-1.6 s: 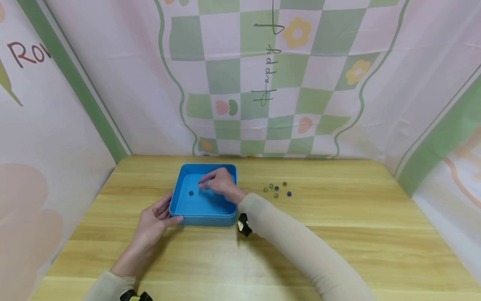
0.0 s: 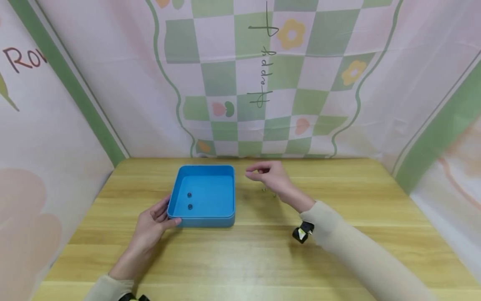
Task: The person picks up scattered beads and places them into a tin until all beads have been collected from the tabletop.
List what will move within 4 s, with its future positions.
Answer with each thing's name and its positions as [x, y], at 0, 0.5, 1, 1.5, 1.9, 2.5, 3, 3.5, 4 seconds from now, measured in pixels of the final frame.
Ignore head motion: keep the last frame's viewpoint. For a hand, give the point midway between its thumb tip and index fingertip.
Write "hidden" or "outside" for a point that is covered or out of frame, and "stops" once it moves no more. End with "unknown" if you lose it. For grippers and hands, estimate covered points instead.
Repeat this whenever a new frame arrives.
right hand: [257, 173] [282, 177] [295, 184] [297, 189] [297, 193] stops

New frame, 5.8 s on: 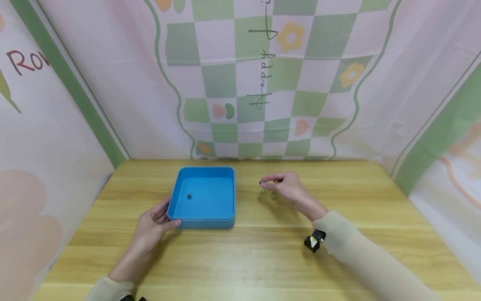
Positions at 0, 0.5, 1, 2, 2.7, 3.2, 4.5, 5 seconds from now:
blue glass bead: [260, 182] [246, 181] [236, 181] [219, 179] [210, 181] [206, 181] [196, 185] [196, 184]
right hand: [270, 183] [257, 182] [248, 181] [230, 181] [223, 181] [218, 181] [208, 185] [209, 184]

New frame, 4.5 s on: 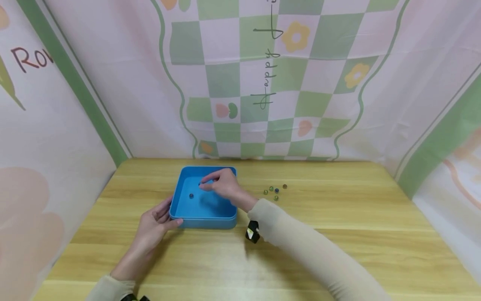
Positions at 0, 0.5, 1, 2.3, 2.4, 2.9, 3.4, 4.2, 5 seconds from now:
blue glass bead: [200, 185] [200, 183] [199, 185] [199, 182] [199, 182] [199, 183] [189, 202] stops
right hand: [211, 184] [211, 184] [211, 184] [211, 184] [211, 184] [212, 184] [211, 182] [235, 172] [267, 178]

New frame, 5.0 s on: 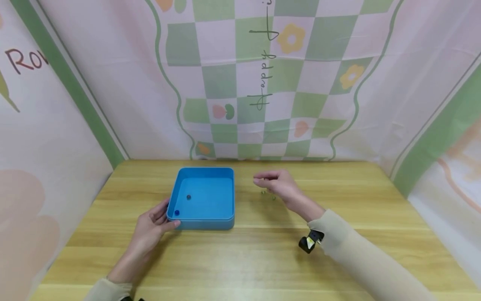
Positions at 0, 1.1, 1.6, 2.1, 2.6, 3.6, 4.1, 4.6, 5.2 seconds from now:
right hand: [264, 179] [293, 185] stops

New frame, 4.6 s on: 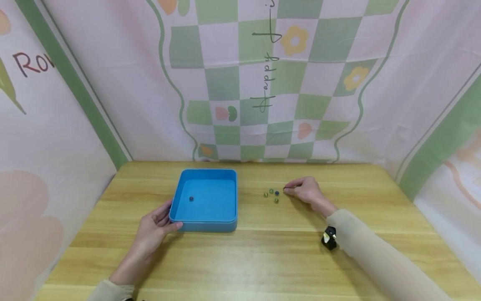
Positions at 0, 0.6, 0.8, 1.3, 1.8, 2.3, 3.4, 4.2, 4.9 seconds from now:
brown glass bead: [285, 189] [283, 187] [281, 185] [273, 182] [263, 181] [253, 180] [227, 182] [220, 183] [217, 184]
right hand: [294, 189] [293, 187] [291, 185] [283, 183] [273, 180] [263, 180] [238, 181] [231, 182] [229, 183]

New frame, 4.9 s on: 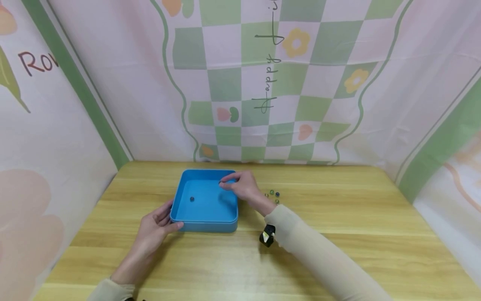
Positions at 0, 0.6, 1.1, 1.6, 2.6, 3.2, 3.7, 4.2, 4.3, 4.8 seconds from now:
brown glass bead: [220, 183] [221, 183] [222, 186] [220, 186] [213, 205] stops
right hand: [231, 183] [231, 184] [233, 186] [232, 186] [232, 184] [243, 178] [263, 178] [274, 181] [275, 181] [286, 183]

